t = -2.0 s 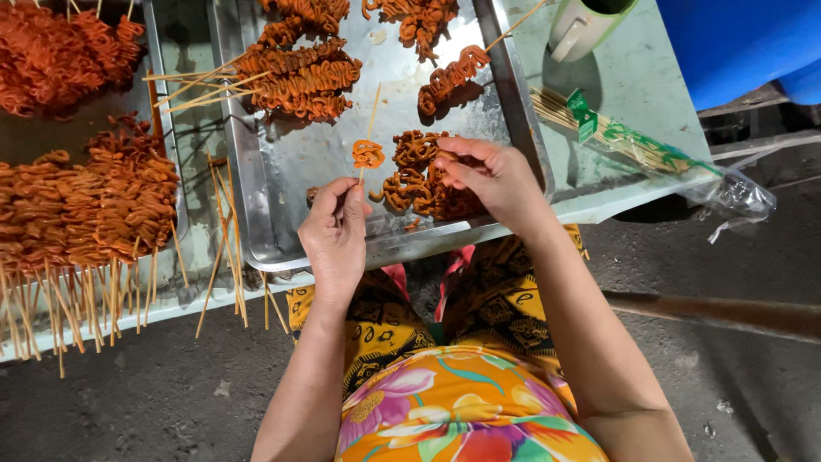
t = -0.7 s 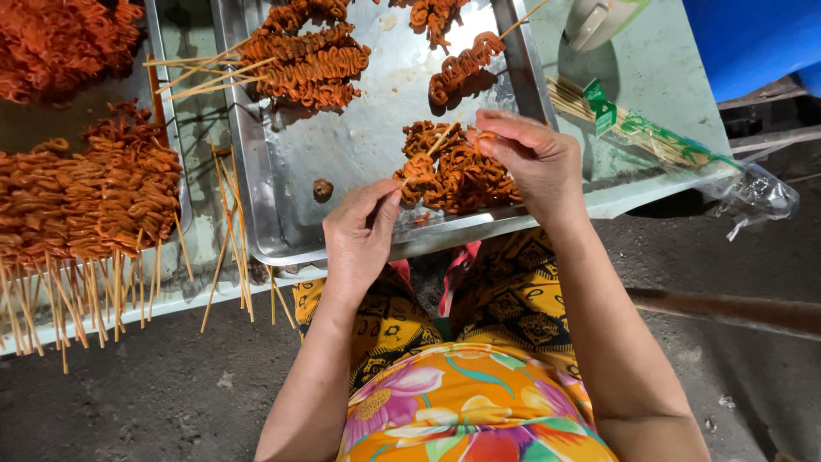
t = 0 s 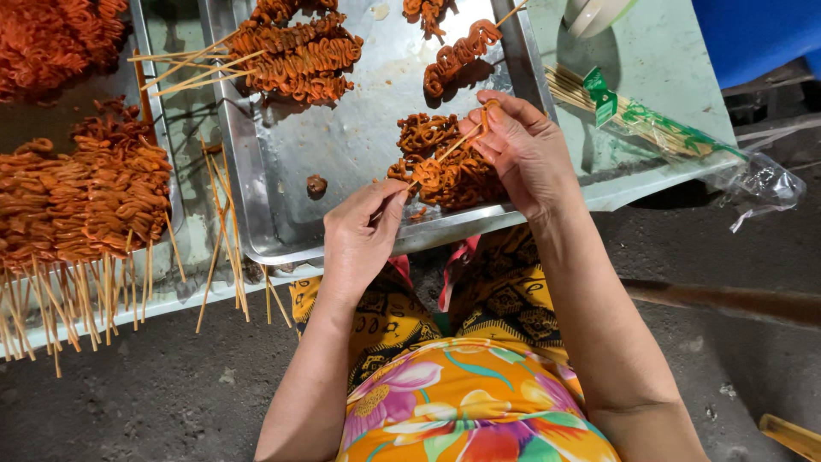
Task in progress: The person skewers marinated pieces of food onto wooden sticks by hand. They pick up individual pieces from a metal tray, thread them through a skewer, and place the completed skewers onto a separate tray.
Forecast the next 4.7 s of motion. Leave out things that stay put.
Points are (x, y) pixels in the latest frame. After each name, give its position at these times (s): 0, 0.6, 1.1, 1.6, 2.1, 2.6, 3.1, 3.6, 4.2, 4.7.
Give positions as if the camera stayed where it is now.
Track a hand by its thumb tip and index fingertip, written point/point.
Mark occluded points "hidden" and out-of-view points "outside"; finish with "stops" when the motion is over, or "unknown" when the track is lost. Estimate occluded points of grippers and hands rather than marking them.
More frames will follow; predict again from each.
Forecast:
orange marinated intestine strand: (485, 119) (482, 124) (477, 124) (477, 129) (474, 133) (457, 123) (468, 126) (468, 125) (470, 126) (463, 127)
right hand: (494, 112)/(486, 98) (488, 121)/(483, 104) (493, 118)/(489, 113) (494, 123)/(491, 117) (488, 126)/(481, 122) (465, 146)/(460, 123) (494, 119)/(489, 107) (491, 115)/(488, 103) (495, 115)/(491, 110) (482, 119)/(477, 113)

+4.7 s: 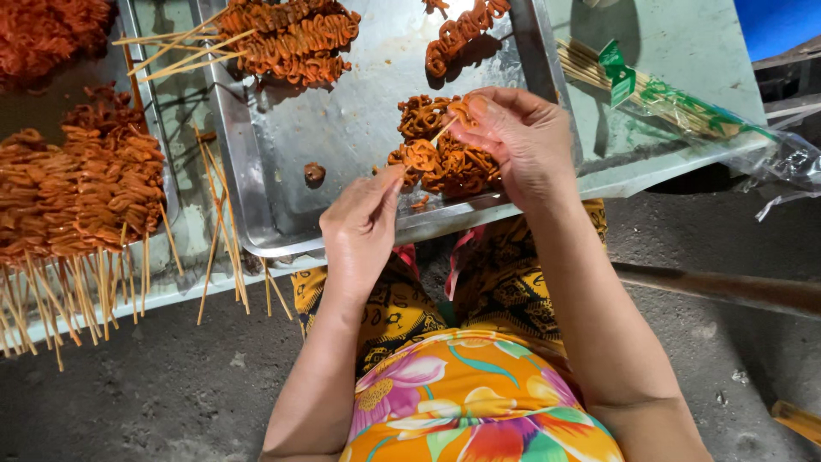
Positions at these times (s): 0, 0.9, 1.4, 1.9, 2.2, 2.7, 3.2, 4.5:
wooden skewer with coiled orange intestine: (425, 151) (421, 149) (294, 126) (341, 126) (323, 120) (333, 124) (330, 125) (373, 144)
orange marinated intestine strand: (460, 113) (434, 135) (290, 110) (344, 111) (324, 107) (336, 112) (331, 113) hidden
left hand: (396, 181)/(395, 168) (396, 177)/(393, 167) (303, 186)/(311, 173) (324, 169)/(324, 158) (321, 167)/(320, 156) (326, 172)/(324, 162) (324, 172)/(323, 160) (348, 180)/(347, 172)
right hand: (481, 103)/(475, 97) (431, 143)/(434, 121) (440, 125)/(433, 107) (486, 102)/(483, 83) (463, 171)/(459, 146) (425, 166)/(421, 151) (447, 122)/(444, 107) (463, 118)/(462, 99)

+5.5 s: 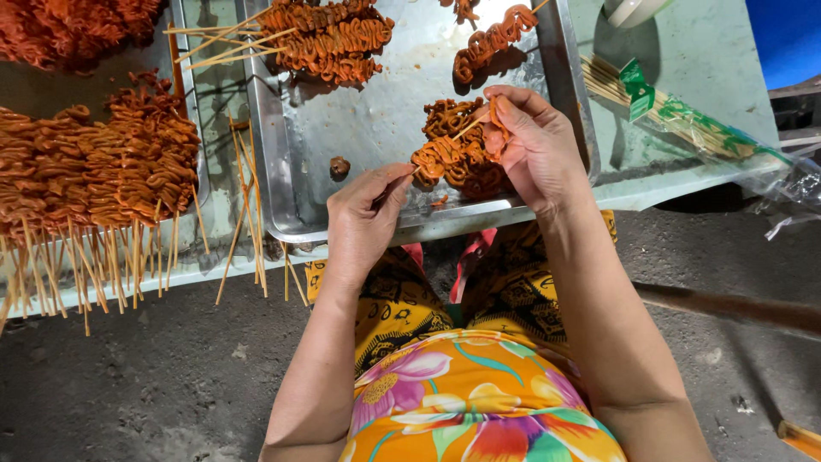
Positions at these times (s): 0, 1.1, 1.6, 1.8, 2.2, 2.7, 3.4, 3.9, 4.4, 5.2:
long orange marinated intestine strand: (495, 121) (491, 119) (490, 124) (488, 126) (479, 134) (480, 120) (489, 119) (492, 118) (488, 113) (482, 120)
right hand: (502, 105)/(494, 92) (502, 111)/(491, 92) (498, 116)/(498, 107) (496, 116)/(497, 107) (483, 124)/(481, 115) (509, 135)/(511, 126) (509, 115)/(512, 103) (504, 115)/(510, 104) (513, 108)/(502, 98) (504, 116)/(504, 108)

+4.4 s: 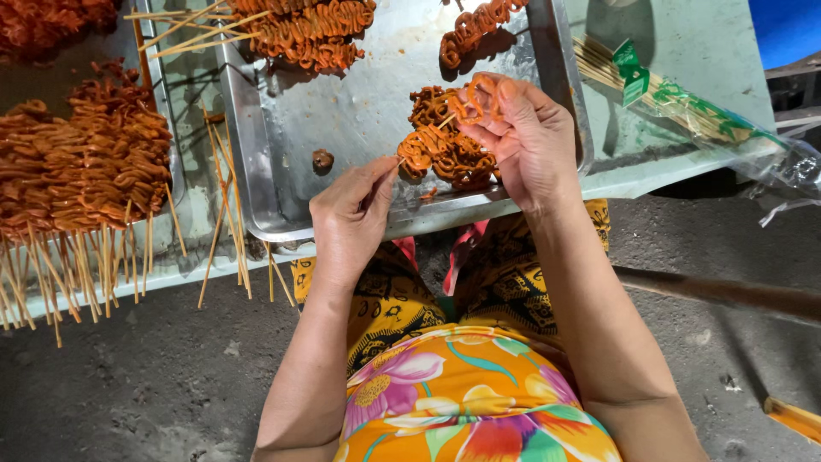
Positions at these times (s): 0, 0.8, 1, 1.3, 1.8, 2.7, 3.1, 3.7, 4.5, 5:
wooden skewer with coiled orange intestine: (422, 145) (424, 147) (423, 148) (424, 149) (421, 142) (425, 146) (421, 145) (424, 150) (422, 132) (395, 115)
long orange marinated intestine strand: (476, 99) (470, 107) (468, 108) (468, 112) (460, 98) (467, 107) (465, 107) (465, 117) (433, 117) (405, 99)
left hand: (394, 171)/(390, 157) (394, 171)/(391, 159) (395, 173)/(392, 159) (395, 173)/(393, 159) (392, 171)/(387, 159) (394, 170)/(390, 159) (392, 170)/(387, 157) (394, 174)/(391, 160) (384, 166)/(380, 154) (369, 159)/(361, 149)
right hand: (502, 93)/(491, 82) (494, 102)/(493, 93) (491, 103)/(492, 94) (487, 110)/(488, 99) (487, 103)/(459, 114) (490, 102)/(487, 87) (478, 107)/(483, 91) (483, 109)/(485, 104) (506, 97)/(511, 86) (479, 174)/(479, 162)

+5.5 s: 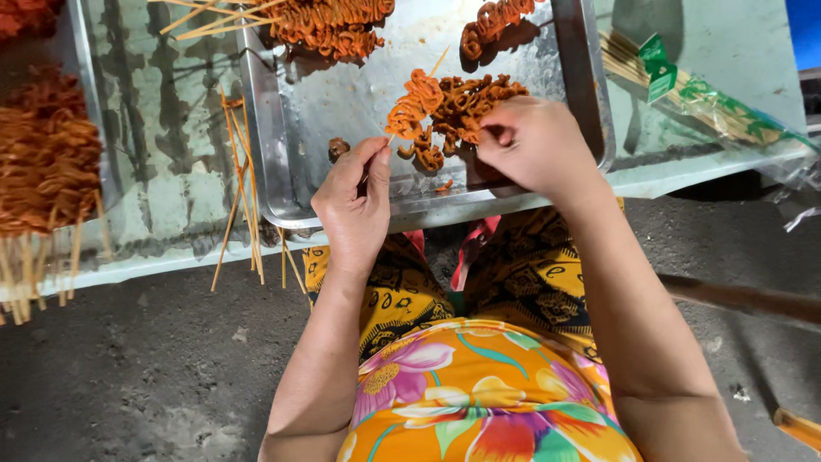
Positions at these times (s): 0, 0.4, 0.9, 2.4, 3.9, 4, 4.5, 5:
wooden skewer with coiled orange intestine: (413, 107) (416, 109) (443, 129) (458, 146) (447, 142) stops
orange marinated intestine strand: (485, 132) (500, 106) (508, 108) (502, 118) stops
left hand: (386, 150)/(378, 140) (387, 153)/(380, 141) (403, 164)/(398, 152) (414, 173)/(413, 160) (410, 173)/(406, 159) stops
right hand: (484, 137)/(486, 129) (518, 105)/(513, 92) (521, 91)/(510, 87) (510, 116)/(499, 101) (522, 107)/(524, 97) (521, 108)/(522, 96) (513, 112)/(513, 97) (515, 111)/(512, 97)

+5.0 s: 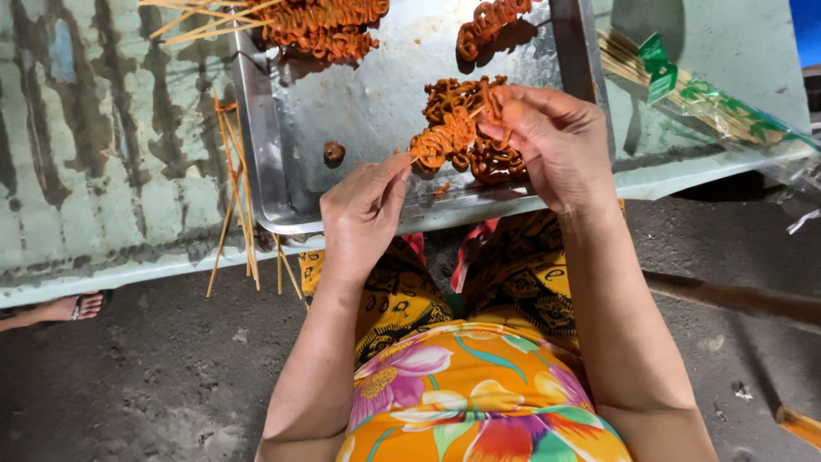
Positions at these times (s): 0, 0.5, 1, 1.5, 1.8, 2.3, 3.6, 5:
wooden skewer with coiled orange intestine: (444, 139) (443, 140) (457, 137) (486, 106) (488, 102) (505, 88) (473, 123) (461, 128)
orange marinated intestine strand: (496, 109) (494, 110) (510, 107) (542, 71) (538, 67) (532, 61) (521, 100) (519, 89)
left hand: (404, 169)/(403, 155) (405, 167)/(404, 156) (405, 176)/(404, 162) (419, 164)/(422, 142) (425, 163)/(425, 141) (352, 176)/(328, 150) (409, 173)/(408, 149) (411, 163)/(408, 150)
right hand: (514, 107)/(511, 92) (511, 102)/(511, 89) (526, 100)/(523, 97) (554, 60)/(553, 68) (559, 66)/(556, 70) (565, 64)/(551, 62) (521, 91)/(528, 78) (558, 63)/(554, 65)

